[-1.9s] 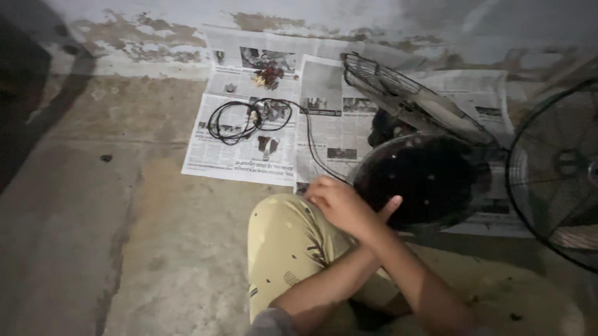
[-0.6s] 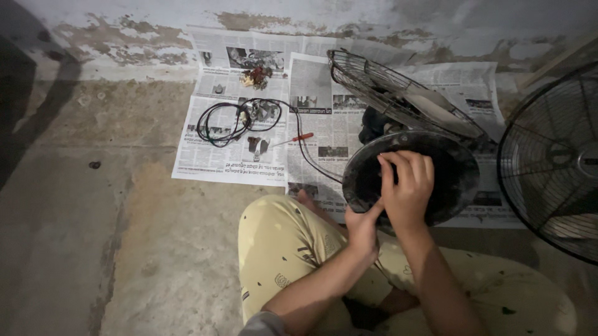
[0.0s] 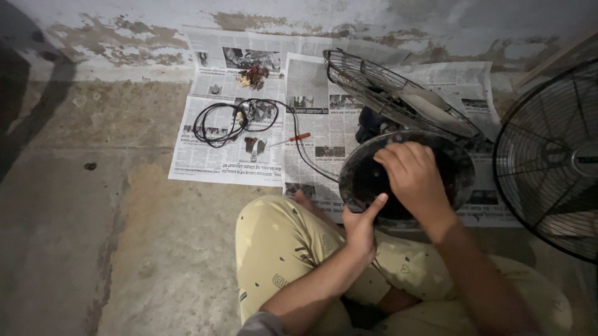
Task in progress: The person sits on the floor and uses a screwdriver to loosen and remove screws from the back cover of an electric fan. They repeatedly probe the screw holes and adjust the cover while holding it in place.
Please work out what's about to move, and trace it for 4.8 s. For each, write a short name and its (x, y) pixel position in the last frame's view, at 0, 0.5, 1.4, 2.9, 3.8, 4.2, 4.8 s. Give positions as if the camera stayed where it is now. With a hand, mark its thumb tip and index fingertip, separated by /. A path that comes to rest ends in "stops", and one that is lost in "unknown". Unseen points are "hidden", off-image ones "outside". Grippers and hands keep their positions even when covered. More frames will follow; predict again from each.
red-handled screwdriver: (292, 139) (292, 139) (248, 121) (411, 198) (406, 196) (403, 189) (399, 185)
left hand: (385, 196)/(371, 184) (378, 200)/(372, 190) (379, 197)/(381, 197) (383, 199)/(370, 189) stops
right hand: (380, 161)/(381, 153) (288, 135)/(287, 128) (242, 119)/(243, 111) (410, 199)/(413, 189) (402, 200)/(408, 189) (398, 197)/(405, 185) (414, 202)/(399, 194)

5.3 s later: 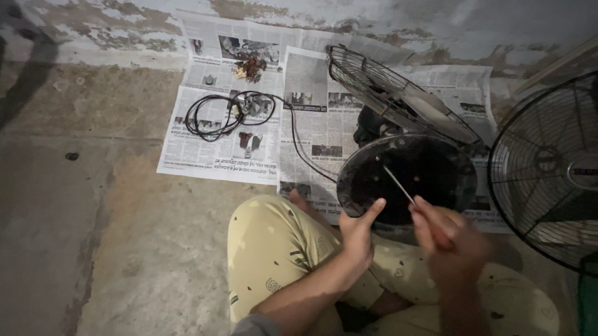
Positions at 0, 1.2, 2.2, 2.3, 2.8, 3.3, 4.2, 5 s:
red-handled screwdriver: (416, 205) (401, 197) (396, 189) (394, 190) (392, 195) (402, 193) stops
right hand: (415, 212)/(421, 197) (397, 204)/(403, 192) (398, 200)/(390, 187) (401, 207)/(386, 193) (390, 204)/(394, 193) (403, 200)/(400, 194) (403, 209)/(396, 203) (410, 205)/(399, 197)

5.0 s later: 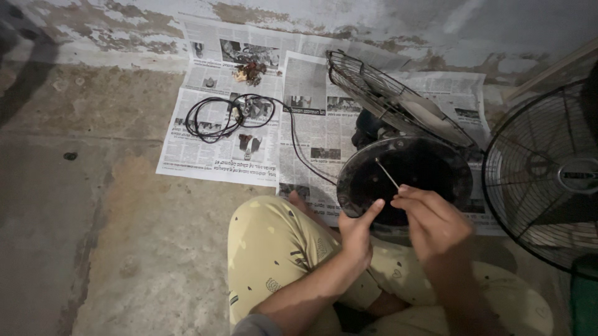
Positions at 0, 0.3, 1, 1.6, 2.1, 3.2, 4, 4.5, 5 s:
red-handled screwdriver: (401, 191) (400, 190) (396, 188) (398, 190) (399, 189) (434, 199) (249, 140) stops
right hand: (409, 205)/(398, 197) (415, 210)/(399, 201) (411, 208)/(393, 196) (398, 200)/(396, 190) (390, 194)/(400, 186) (440, 204)/(447, 198) (319, 187)/(318, 176) (376, 164)/(377, 160) (376, 166)/(378, 162)

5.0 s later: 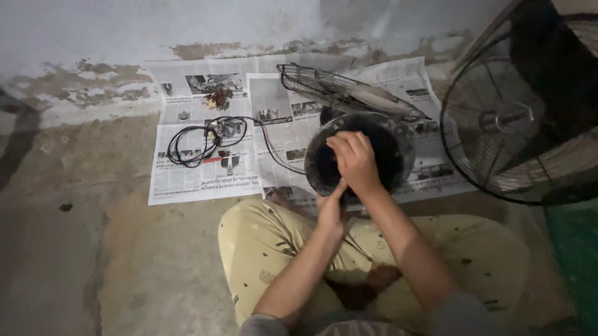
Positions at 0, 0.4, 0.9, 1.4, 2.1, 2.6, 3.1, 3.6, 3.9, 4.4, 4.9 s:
left hand: (346, 179)/(336, 170) (330, 162)/(299, 150) (340, 173)/(331, 154) (341, 170)/(325, 151) (341, 172)/(334, 160) stops
right hand: (332, 145)/(332, 140) (334, 150)/(332, 142) (340, 162)/(330, 148) (340, 161)/(330, 147) (335, 156)/(331, 146) (339, 153)/(335, 143) (340, 153)/(339, 144) (342, 154)/(338, 144) (338, 153)/(341, 145) (346, 159)/(337, 146) (340, 151)/(339, 143)

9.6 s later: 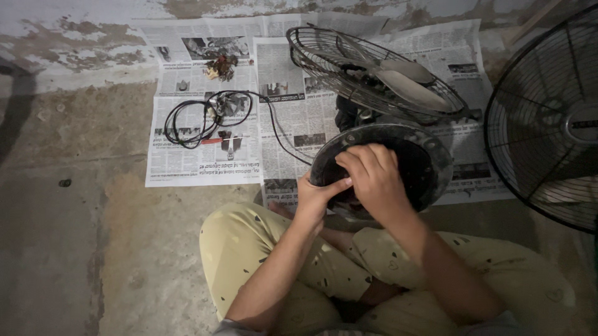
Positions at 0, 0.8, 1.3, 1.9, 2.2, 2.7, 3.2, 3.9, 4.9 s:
left hand: (350, 182)/(343, 166) (351, 180)/(343, 165) (349, 177)/(339, 162) (348, 178)/(334, 158) (349, 178)/(336, 158) (349, 176)/(337, 158) (352, 175)/(342, 158) (307, 158)/(320, 136) (359, 169)/(345, 138)
right hand: (345, 168)/(341, 155) (394, 149)/(398, 146) (491, 134)/(495, 130) (463, 149)/(462, 147) (449, 148)/(449, 149) (481, 131)/(483, 136) (401, 199)/(416, 180) (385, 197)/(398, 181) (382, 199)/(401, 181)

